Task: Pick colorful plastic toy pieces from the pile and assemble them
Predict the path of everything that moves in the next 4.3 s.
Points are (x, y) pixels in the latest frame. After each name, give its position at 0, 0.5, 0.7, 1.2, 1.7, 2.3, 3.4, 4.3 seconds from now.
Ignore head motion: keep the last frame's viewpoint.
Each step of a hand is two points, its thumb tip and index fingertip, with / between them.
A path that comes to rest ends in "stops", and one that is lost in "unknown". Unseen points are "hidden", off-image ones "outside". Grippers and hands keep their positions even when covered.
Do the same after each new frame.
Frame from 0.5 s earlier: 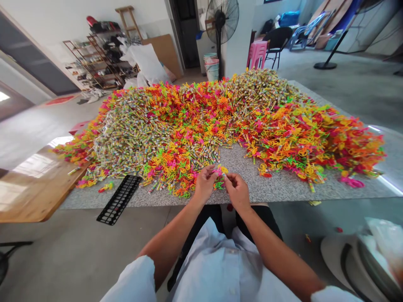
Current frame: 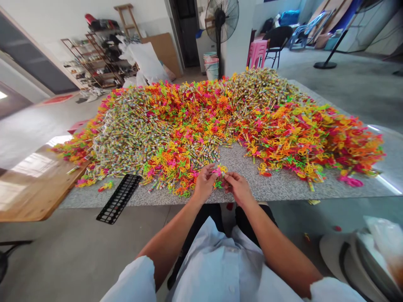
pink and yellow plastic toy: (220, 170) (222, 171) (223, 171) (221, 171) (225, 170) (292, 119) hidden hidden
plastic toy with yellow ring and striped stick: hidden hidden hidden hidden hidden hidden (215, 159) (206, 163)
left hand: (218, 173)/(215, 165) (218, 173)/(217, 168) (218, 173)/(217, 169) (218, 172)/(217, 170) (226, 176)/(225, 179) (204, 158)/(205, 155) (193, 149)/(195, 152) (202, 162)/(204, 166)
right hand: (225, 176)/(225, 176) (227, 175)/(226, 178) (226, 177)/(226, 178) (225, 177)/(225, 177) (230, 175)/(232, 178) (289, 129)/(283, 131) (215, 162)/(215, 161) (211, 170)/(211, 169)

